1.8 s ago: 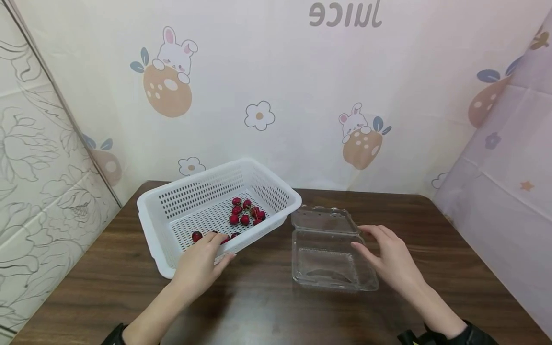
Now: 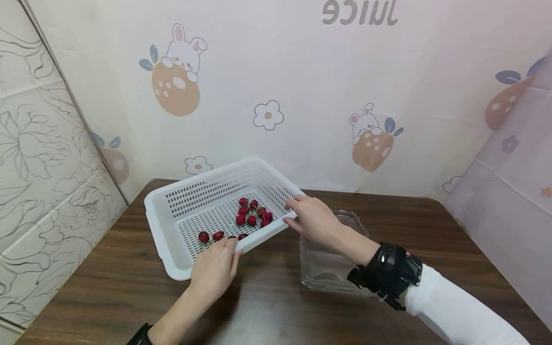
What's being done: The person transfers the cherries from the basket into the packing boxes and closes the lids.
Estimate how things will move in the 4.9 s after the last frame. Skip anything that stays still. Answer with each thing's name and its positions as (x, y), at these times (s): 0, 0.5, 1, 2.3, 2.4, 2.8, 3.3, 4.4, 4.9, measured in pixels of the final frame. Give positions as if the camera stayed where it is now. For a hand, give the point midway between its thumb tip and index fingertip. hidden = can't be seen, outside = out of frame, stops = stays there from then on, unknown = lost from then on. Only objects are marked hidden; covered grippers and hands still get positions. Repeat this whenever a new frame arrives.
right hand: (293, 216) (280, 206) (271, 204) (266, 207) (266, 207) (266, 209) (269, 211) (271, 210) (273, 205)

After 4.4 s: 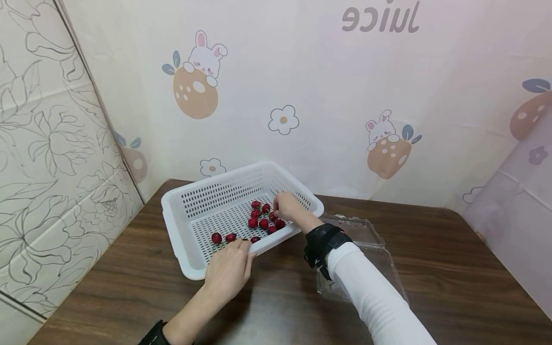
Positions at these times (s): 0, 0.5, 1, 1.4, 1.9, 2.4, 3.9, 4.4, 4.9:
pair of red cherries: (276, 226) (275, 221) (272, 212) (271, 209) (286, 215) (308, 232) (342, 280) (338, 284) (336, 286)
right hand: (284, 214) (285, 209) (284, 200) (284, 198) (301, 204) (325, 223) (360, 271) (356, 277) (352, 279)

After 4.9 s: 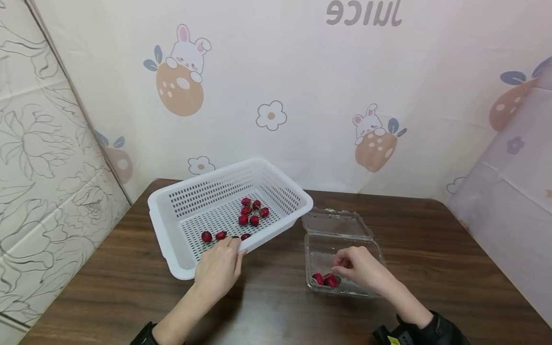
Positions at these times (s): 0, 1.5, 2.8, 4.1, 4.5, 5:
left hand: (250, 251) (249, 250) (250, 250) (237, 231) (225, 234) (218, 238)
right hand: (342, 272) (384, 240) (380, 245) stops

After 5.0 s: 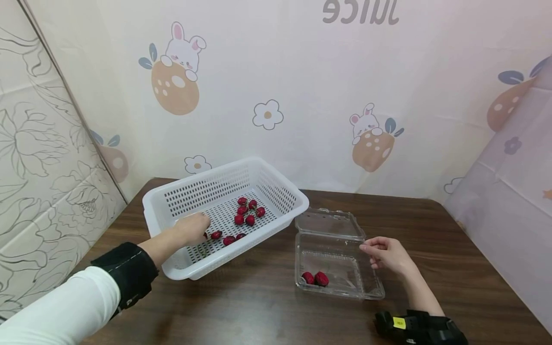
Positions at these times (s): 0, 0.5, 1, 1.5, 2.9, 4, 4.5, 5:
pair of red cherries: (212, 235) (211, 235) (212, 236) (211, 236) (214, 220) (262, 236) (293, 254) (307, 261)
left hand: (212, 238) (213, 243) (212, 246) (213, 245) (221, 228) (272, 244) (301, 262) (316, 267)

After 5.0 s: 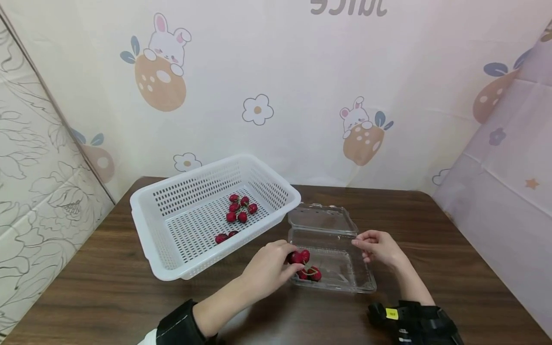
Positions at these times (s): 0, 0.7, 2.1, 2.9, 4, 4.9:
pair of red cherries: (300, 257) (312, 253) (314, 256) (305, 258) stops
left hand: (309, 262) (322, 259) (324, 263) (313, 244) (250, 227) (229, 233)

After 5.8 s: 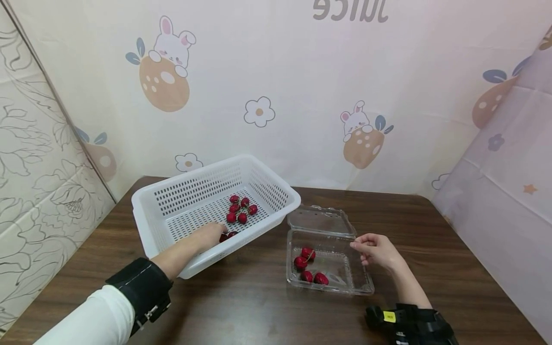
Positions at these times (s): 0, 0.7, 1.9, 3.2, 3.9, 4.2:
pair of red cherries: (228, 237) (227, 237) (220, 229) (260, 221) (291, 241) (300, 249)
left hand: (232, 240) (229, 246) (223, 231) (264, 223) (297, 243) (307, 251)

